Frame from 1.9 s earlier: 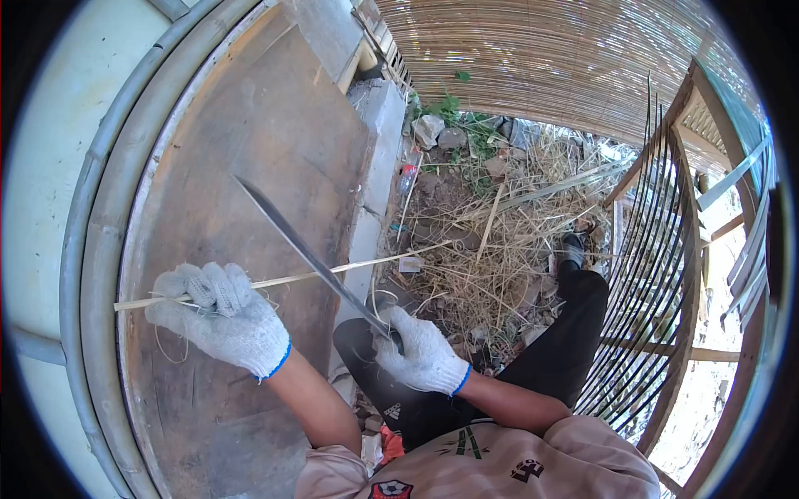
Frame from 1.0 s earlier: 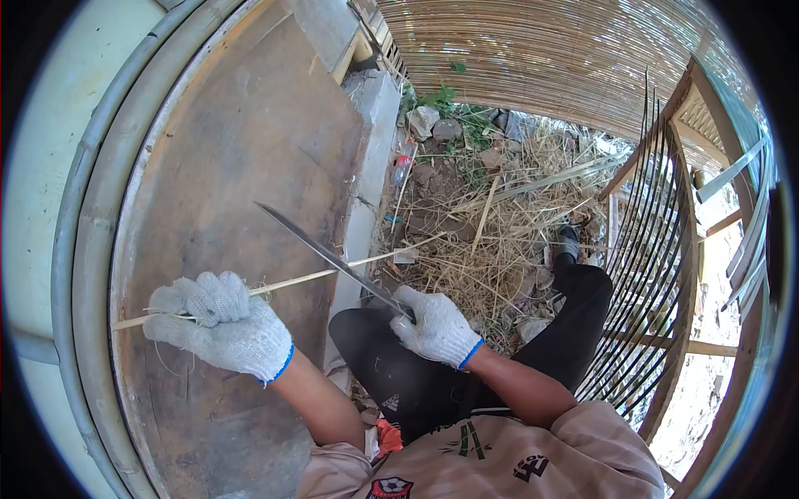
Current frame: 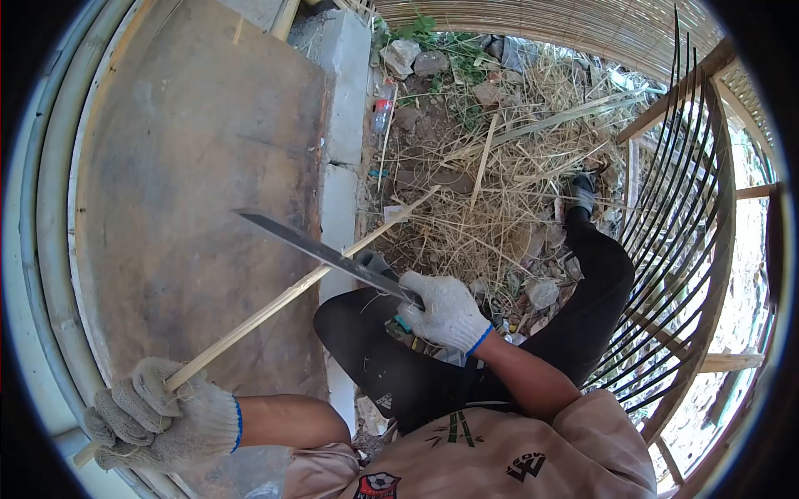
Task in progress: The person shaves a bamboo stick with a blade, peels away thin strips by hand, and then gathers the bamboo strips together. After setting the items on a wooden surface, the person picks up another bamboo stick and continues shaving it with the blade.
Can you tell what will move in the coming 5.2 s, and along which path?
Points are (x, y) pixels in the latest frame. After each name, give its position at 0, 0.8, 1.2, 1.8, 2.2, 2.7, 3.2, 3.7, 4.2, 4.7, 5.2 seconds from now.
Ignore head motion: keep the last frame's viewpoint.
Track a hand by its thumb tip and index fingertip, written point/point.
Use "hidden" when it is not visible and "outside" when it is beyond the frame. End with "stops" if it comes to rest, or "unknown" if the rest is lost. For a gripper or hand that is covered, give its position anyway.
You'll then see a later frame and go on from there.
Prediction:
long thin bamboo strip: (285, 298) (310, 257) (311, 249) (321, 231) (331, 238) (334, 246) (340, 231) (344, 235) (350, 233) (340, 233) (340, 216)
machete: (335, 258) (393, 211) (409, 198) (446, 200) (433, 197) (415, 194) (438, 191) (437, 195) (428, 196) (442, 190) (454, 199)
left hand: (98, 451)/(124, 443) (75, 409)/(97, 416) (60, 391)/(80, 399) unknown
right hand: (404, 306)/(407, 288) (438, 252)/(442, 246) (452, 240)/(455, 236) (472, 229)/(474, 229) (454, 223)/(460, 230) (444, 217)/(444, 228) (453, 204)/(456, 219) (456, 210)/(460, 222) (453, 214)/(452, 219) (461, 205)/(464, 226) (469, 213)/(470, 224)

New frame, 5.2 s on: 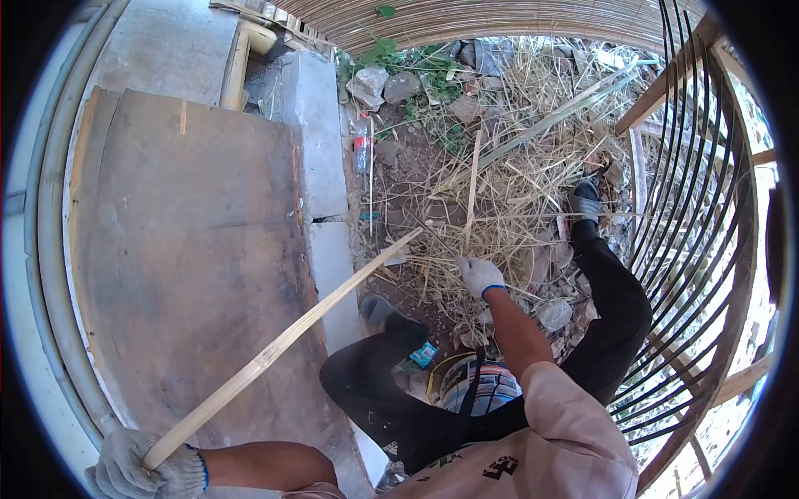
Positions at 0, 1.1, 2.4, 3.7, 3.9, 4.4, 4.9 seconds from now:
long thin bamboo strip: (290, 337) (283, 309) (295, 324) (295, 329) (298, 329) (305, 319) (303, 314)
right hand: (460, 255)/(465, 262) (465, 264)/(480, 279) (477, 257)/(485, 272) (466, 266)/(471, 277) (456, 264)/(462, 269) (474, 257)/(478, 266) (470, 265)/(476, 271)

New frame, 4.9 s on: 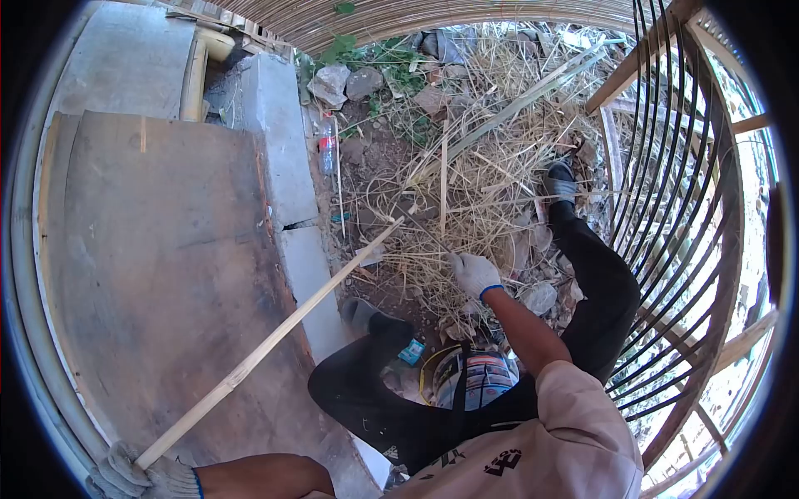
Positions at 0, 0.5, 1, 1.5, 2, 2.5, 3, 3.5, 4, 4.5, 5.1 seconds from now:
long thin bamboo strip: (282, 331) (280, 330) (273, 344) (266, 360) (280, 345) (279, 339) (266, 362) (256, 435) (260, 417) (270, 385) (275, 364)
machete: (429, 235) (427, 234) (369, 243) (330, 276) (401, 234) (433, 227) (438, 229) (324, 307) (325, 307) (382, 248) (424, 227)
right hand: (449, 258)/(455, 263) (453, 253)/(455, 260) (416, 273)/(420, 276) (385, 306)/(394, 303) (433, 258)/(441, 266) (454, 244)/(465, 257) (464, 248)/(474, 262) (386, 330)/(393, 323) (391, 343)/(401, 337) (426, 274)/(433, 278) (442, 239)/(454, 251)

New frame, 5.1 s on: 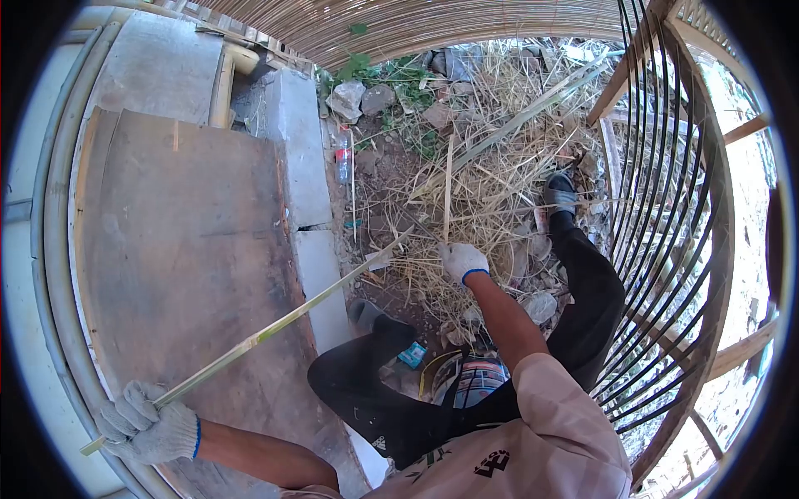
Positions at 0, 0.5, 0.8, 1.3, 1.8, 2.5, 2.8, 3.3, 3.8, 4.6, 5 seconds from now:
long thin bamboo strip: (272, 329) (269, 319) (257, 327) (260, 330) (258, 329) (263, 340) (239, 356) (211, 377) (185, 449) (196, 399) (173, 325)
machete: (424, 232) (433, 227) (444, 234) (424, 240) (451, 249) (443, 244) (436, 233) (447, 237) (427, 262) (331, 356) (300, 391)
left hand: (101, 429)/(130, 441) (92, 420)/(121, 430) (93, 409)/(123, 424) (102, 419)/(135, 435) (95, 427)/(132, 432) (99, 440)/(140, 453) (94, 435)/(132, 444) unknown
right hand: (440, 244)/(453, 256) (448, 240)/(460, 253) (461, 248)/(470, 263) (444, 258)/(454, 267) (460, 257)/(469, 269) (458, 259)/(467, 271) (452, 249)/(464, 261) (459, 251)/(473, 262) (449, 306)/(462, 314) (377, 412)/(382, 406) (382, 444)/(370, 430)

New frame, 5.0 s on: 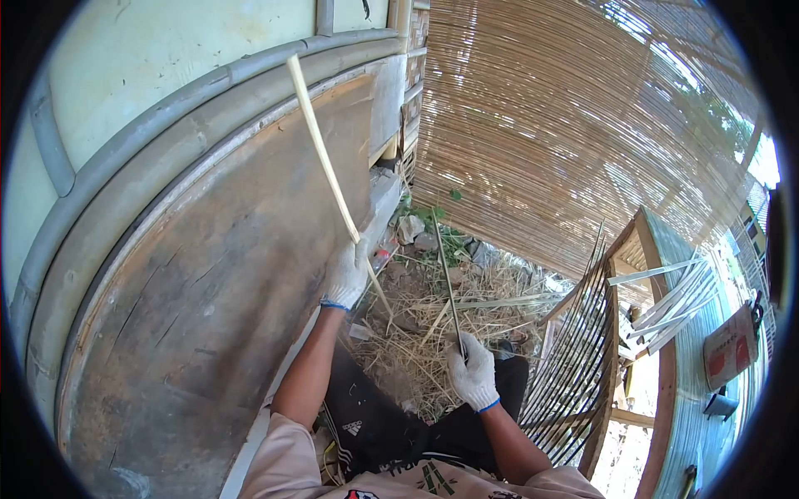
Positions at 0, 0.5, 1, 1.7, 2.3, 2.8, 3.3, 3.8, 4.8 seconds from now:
long thin bamboo strip: (343, 210) (479, 153) (468, 308) (495, 307) (436, 303) (435, 313) (428, 339) (430, 341) (432, 351)
machete: (448, 284) (547, 207) (481, 211) (513, 204) (436, 276) (387, 332) (402, 291) (409, 290) (410, 320)
left hand: (368, 241)/(364, 243) (447, 204)/(433, 211) (462, 344)/(470, 333) (428, 308)/(424, 292) (429, 341)/(437, 337) (428, 351)/(434, 355) (421, 369)/(431, 354) (426, 370)/(433, 352) (417, 396)/(428, 381)
right hand: (455, 346)/(452, 335) (515, 296)/(513, 286) (488, 291)/(485, 280) (510, 275)/(512, 279) (470, 329)/(476, 310) (446, 366)/(435, 328) (451, 329)/(445, 295) (457, 320)/(451, 288) (454, 350)/(449, 320)

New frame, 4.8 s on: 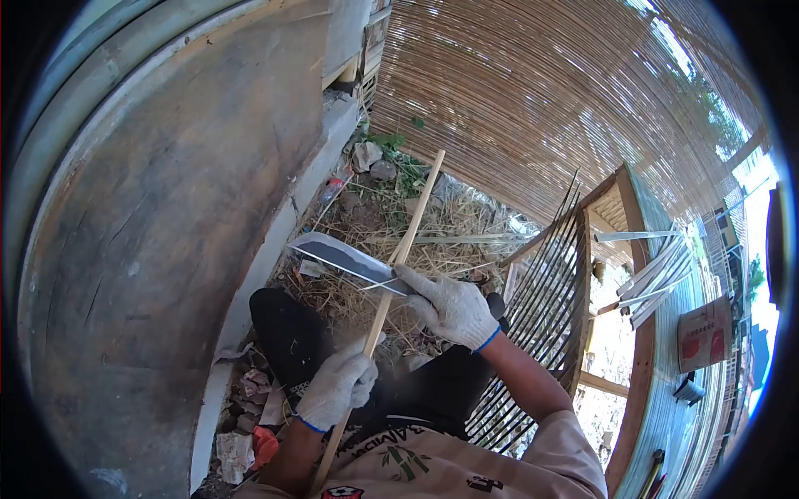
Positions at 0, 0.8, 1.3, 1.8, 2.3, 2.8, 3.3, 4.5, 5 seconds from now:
long thin bamboo strip: (385, 303) (387, 299) (376, 303) (387, 316) (378, 312) (382, 315) (390, 322) (401, 301) (384, 288)
machete: (357, 264) (352, 274) (342, 271) (391, 218) (424, 197) (350, 273) (388, 231) (430, 208) (357, 276)
left hand: (368, 360)/(380, 338) (370, 361)/(372, 336) (359, 359)/(360, 339) (360, 374)/(359, 349) (351, 376)/(353, 351) (357, 371)/(356, 348) (356, 389)/(357, 368) (382, 356)/(391, 346) (372, 350)/(385, 340)
right hand: (411, 303)/(404, 266) (412, 309)/(404, 270) (400, 303)/(391, 266) (430, 258)/(429, 229) (456, 240)/(459, 217) (404, 311)/(400, 276) (432, 276)/(431, 244) (413, 256)/(415, 270) (402, 317)/(405, 278)

